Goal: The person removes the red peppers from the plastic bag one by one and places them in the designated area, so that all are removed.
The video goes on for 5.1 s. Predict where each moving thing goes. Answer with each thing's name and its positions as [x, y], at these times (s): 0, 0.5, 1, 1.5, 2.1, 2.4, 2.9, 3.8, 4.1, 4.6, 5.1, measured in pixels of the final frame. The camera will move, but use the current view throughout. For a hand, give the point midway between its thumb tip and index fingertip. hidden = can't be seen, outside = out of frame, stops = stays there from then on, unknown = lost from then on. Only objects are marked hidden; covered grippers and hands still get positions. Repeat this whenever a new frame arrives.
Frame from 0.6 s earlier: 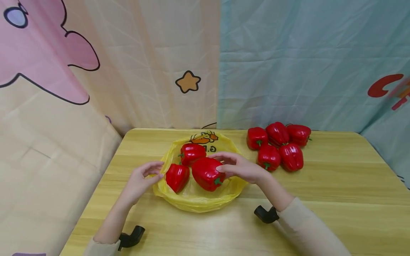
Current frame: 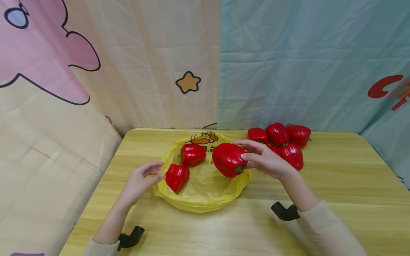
red bell pepper: [229, 160] [248, 152] [263, 149] [280, 148] [296, 147] [302, 147] [313, 149] [318, 158] [319, 161] [317, 158] [316, 157]
right hand: [236, 151] [257, 143] [274, 141] [291, 140] [309, 140] [316, 140] [327, 143] unknown

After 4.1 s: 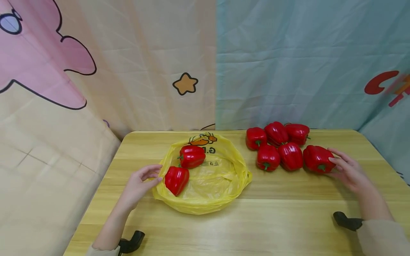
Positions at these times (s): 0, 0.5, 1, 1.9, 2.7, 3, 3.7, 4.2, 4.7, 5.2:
right hand: [332, 154] [328, 152] [326, 150] [327, 147] [321, 134] [300, 132] [250, 135] [209, 148] [187, 154] [178, 164]

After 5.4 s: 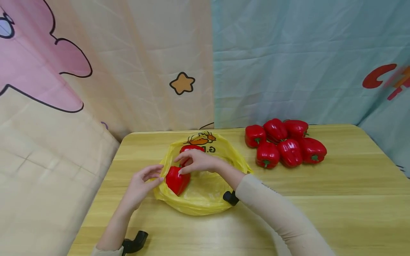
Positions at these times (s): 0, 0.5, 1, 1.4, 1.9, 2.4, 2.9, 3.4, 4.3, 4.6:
red bell pepper: [177, 181] [177, 181] [177, 181] [177, 181] [179, 182] [179, 182] [182, 174] [186, 170] [207, 161] [215, 163]
right hand: [175, 168] [172, 173] [170, 174] [171, 173] [171, 179] [172, 178] [175, 170] [181, 163] [205, 155] [213, 156]

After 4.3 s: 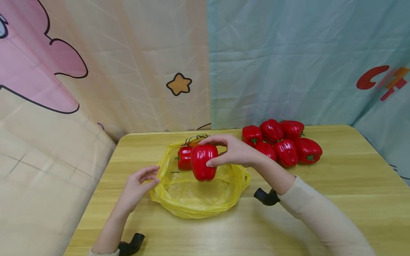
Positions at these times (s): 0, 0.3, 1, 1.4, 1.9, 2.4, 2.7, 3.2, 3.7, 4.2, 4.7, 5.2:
red bell pepper: [204, 162] [211, 163] [229, 165] [241, 168] [250, 171] [261, 177] [265, 182] [270, 186] [270, 186] [269, 184] stops
right hand: [201, 156] [210, 157] [229, 157] [243, 160] [256, 164] [266, 171] [272, 176] [274, 180] [273, 179] [273, 178] [272, 176] [275, 174]

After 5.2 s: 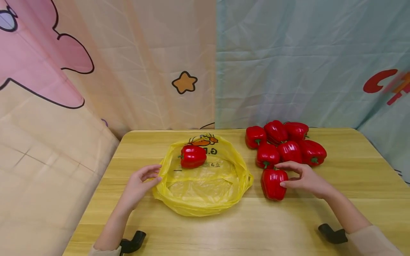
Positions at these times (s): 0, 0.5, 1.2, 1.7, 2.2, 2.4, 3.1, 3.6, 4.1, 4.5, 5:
right hand: [279, 175] [284, 164] [267, 153] [251, 148] [225, 146] [215, 148] [200, 154] [196, 155] [194, 153] stops

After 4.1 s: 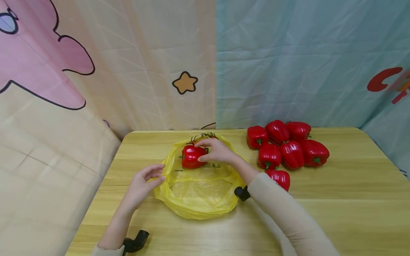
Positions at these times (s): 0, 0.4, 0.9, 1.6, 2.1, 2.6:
right hand: [194, 154] [193, 152] [192, 154] [187, 158] [186, 158] unknown

